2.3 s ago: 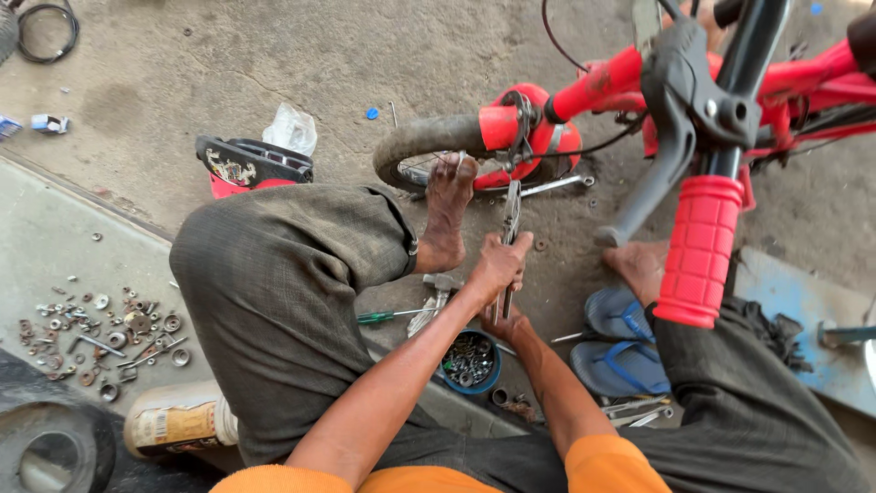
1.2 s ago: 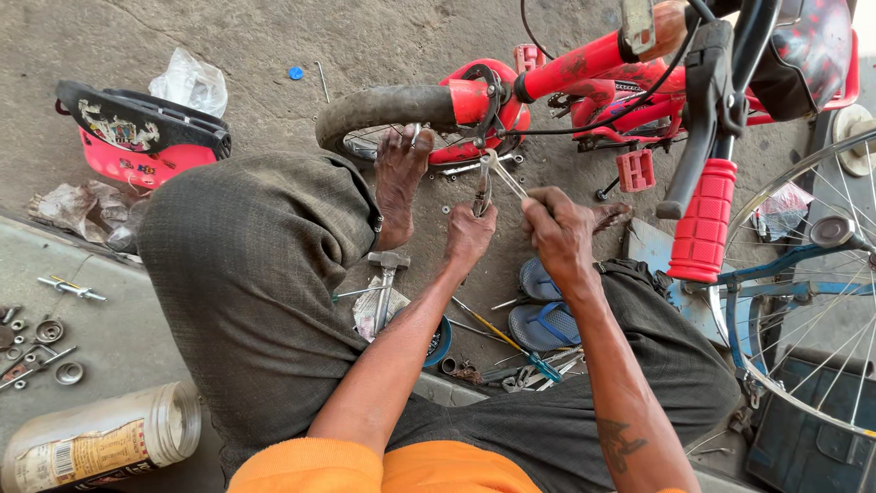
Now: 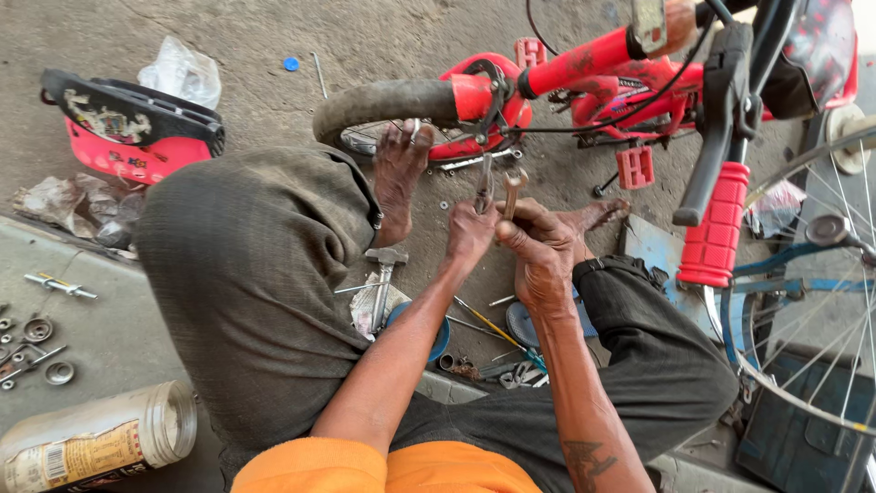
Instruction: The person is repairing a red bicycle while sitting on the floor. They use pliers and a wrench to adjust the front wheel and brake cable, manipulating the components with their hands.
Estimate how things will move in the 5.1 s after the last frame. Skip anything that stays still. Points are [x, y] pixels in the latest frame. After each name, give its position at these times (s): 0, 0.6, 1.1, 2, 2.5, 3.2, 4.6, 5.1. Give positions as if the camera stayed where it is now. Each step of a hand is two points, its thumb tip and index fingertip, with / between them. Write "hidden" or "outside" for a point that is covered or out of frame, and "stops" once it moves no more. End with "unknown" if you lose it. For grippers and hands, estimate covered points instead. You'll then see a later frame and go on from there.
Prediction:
small open-ended wrench: [512, 200] [522, 195] [510, 153] [444, 165] [511, 158] [425, 167] [477, 185] [489, 169]
left hand: [495, 209]/[494, 216] [493, 202]/[489, 222] [494, 203]/[489, 223] [484, 203]/[472, 208] [498, 202]/[491, 217] [497, 203]/[482, 198] [504, 213]/[497, 220] [497, 206]/[493, 209]
right hand: [499, 227]/[499, 209] [536, 202]/[534, 195] [520, 151]/[519, 147] [456, 204]/[463, 193] [525, 166]/[530, 166] [410, 177]/[408, 177] [478, 207]/[487, 196] [486, 188]/[495, 195]

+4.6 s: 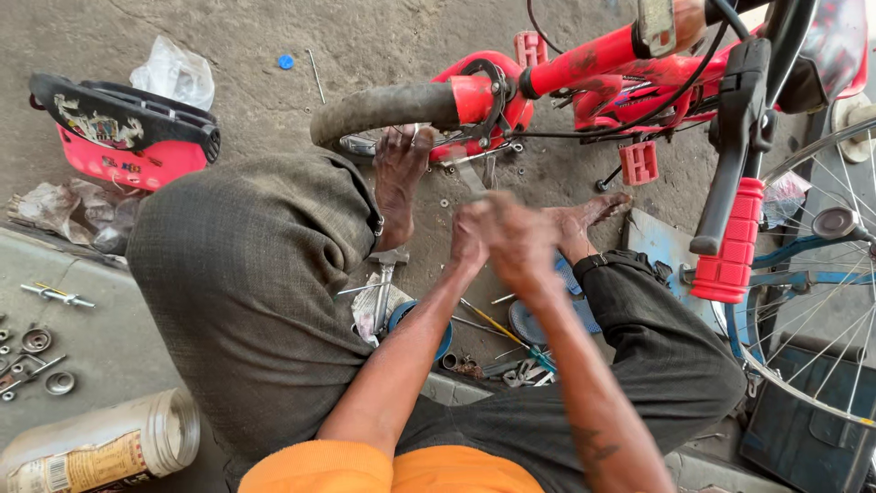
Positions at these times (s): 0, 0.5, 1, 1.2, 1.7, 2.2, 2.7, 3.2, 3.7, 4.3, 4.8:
small open-ended wrench: [474, 185] [485, 168] [430, 171] [505, 166] [501, 166] [437, 146] [483, 157] [508, 157] [464, 164] [452, 162] [508, 155]
left hand: [504, 210]/[496, 217] [496, 203]/[491, 206] [497, 206]/[486, 201] [499, 204]/[493, 212] [496, 200]/[493, 218] [488, 205]/[483, 210] [493, 199]/[488, 209] stops
right hand: [474, 208]/[484, 195] [482, 188]/[492, 194] [422, 202]/[424, 196] [511, 194]/[519, 185] [512, 183]/[522, 185] [408, 146]/[407, 157] [494, 187]/[501, 180] [518, 172]/[526, 168] [446, 184]/[447, 195] [450, 200]/[455, 188] [519, 168]/[528, 169]

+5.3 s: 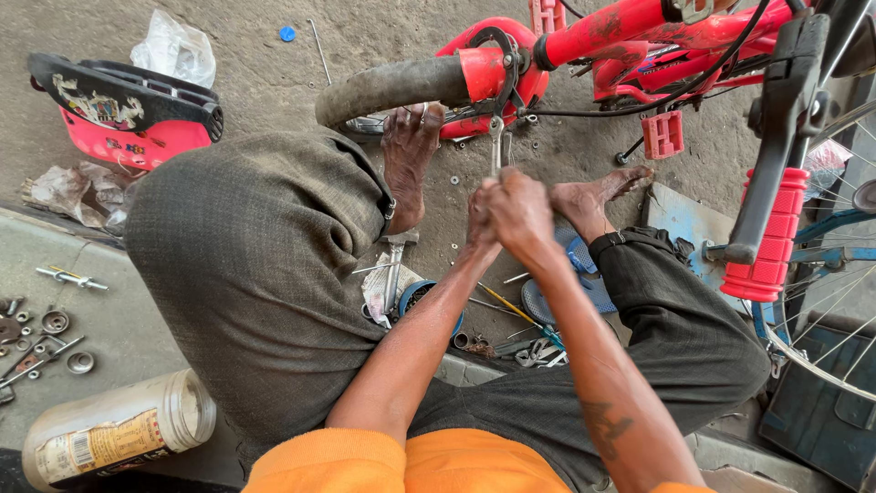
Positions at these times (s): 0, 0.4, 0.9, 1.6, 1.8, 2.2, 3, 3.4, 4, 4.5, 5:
metal pliers: [506, 155] [502, 172] [511, 177] [511, 167] [515, 167] [510, 175] [511, 177] [509, 178] [508, 163] [513, 168] [516, 185]
small open-ended wrench: [495, 155] [457, 142] [524, 160] [504, 198] [528, 192] [533, 146] [534, 140] [524, 149] [500, 160] [510, 163] [515, 181]
left hand: [516, 184]/[507, 187] [514, 191]/[508, 206] [524, 188]/[519, 208] [524, 194]/[518, 208] [526, 192]/[510, 209] [522, 188]/[517, 206] [522, 189]/[516, 208] [519, 190]/[513, 207] [524, 207]/[513, 202] [517, 209]/[510, 212] [515, 214]/[499, 208]
right hand: [492, 179]/[495, 197] [426, 137]/[425, 141] [533, 182]/[542, 172] [520, 211]/[535, 198] [534, 208]/[546, 207] [547, 157]/[560, 159] [550, 145]/[559, 147] [534, 161]/[549, 165] [494, 189]/[508, 195] [506, 194]/[516, 202] [513, 212]/[521, 216]

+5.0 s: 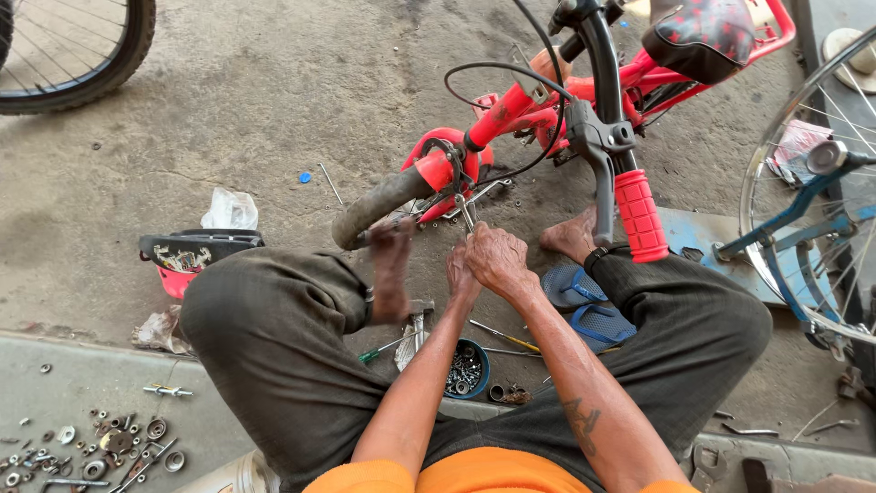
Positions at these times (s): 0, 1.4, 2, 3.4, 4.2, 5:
red children's bicycle: [545, 112] [523, 126] [525, 128] [529, 126] stops
metal pliers: [472, 219] [434, 306] stops
small open-ended wrench: [465, 215] [483, 217] [480, 202] [472, 237] [487, 195] [490, 199]
left hand: [486, 242]/[474, 244] [424, 202]/[405, 170] [422, 206]/[402, 169] [427, 199]/[410, 168] [431, 201]/[413, 163] [430, 199]/[419, 162]
right hand: [470, 237]/[481, 240] [498, 219]/[498, 213] [494, 213]/[494, 199] [472, 251]/[474, 256] [497, 197]/[506, 198] [499, 202]/[514, 210]

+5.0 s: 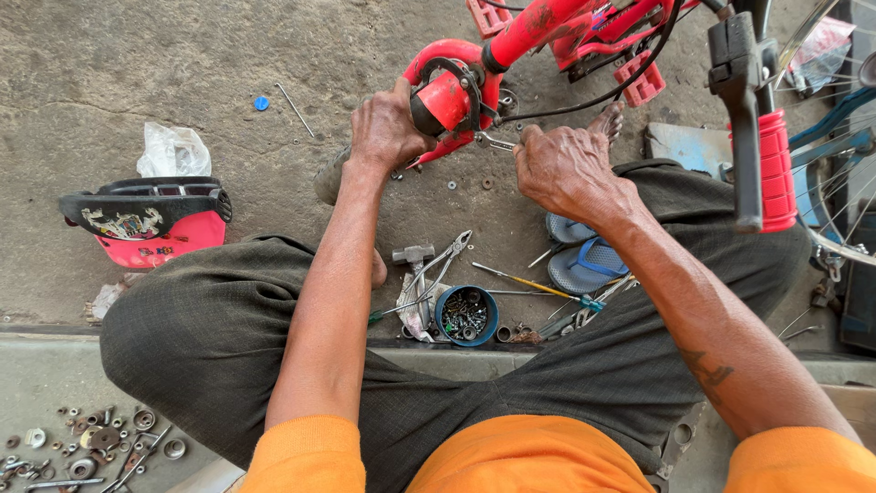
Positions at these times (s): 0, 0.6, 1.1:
red children's bicycle: [554, 25] [548, 34] [578, 8]
small open-ended wrench: [505, 145] [506, 150] [521, 174]
right hand: [518, 150]/[537, 157] [526, 151]/[539, 164] [550, 192]/[564, 196]

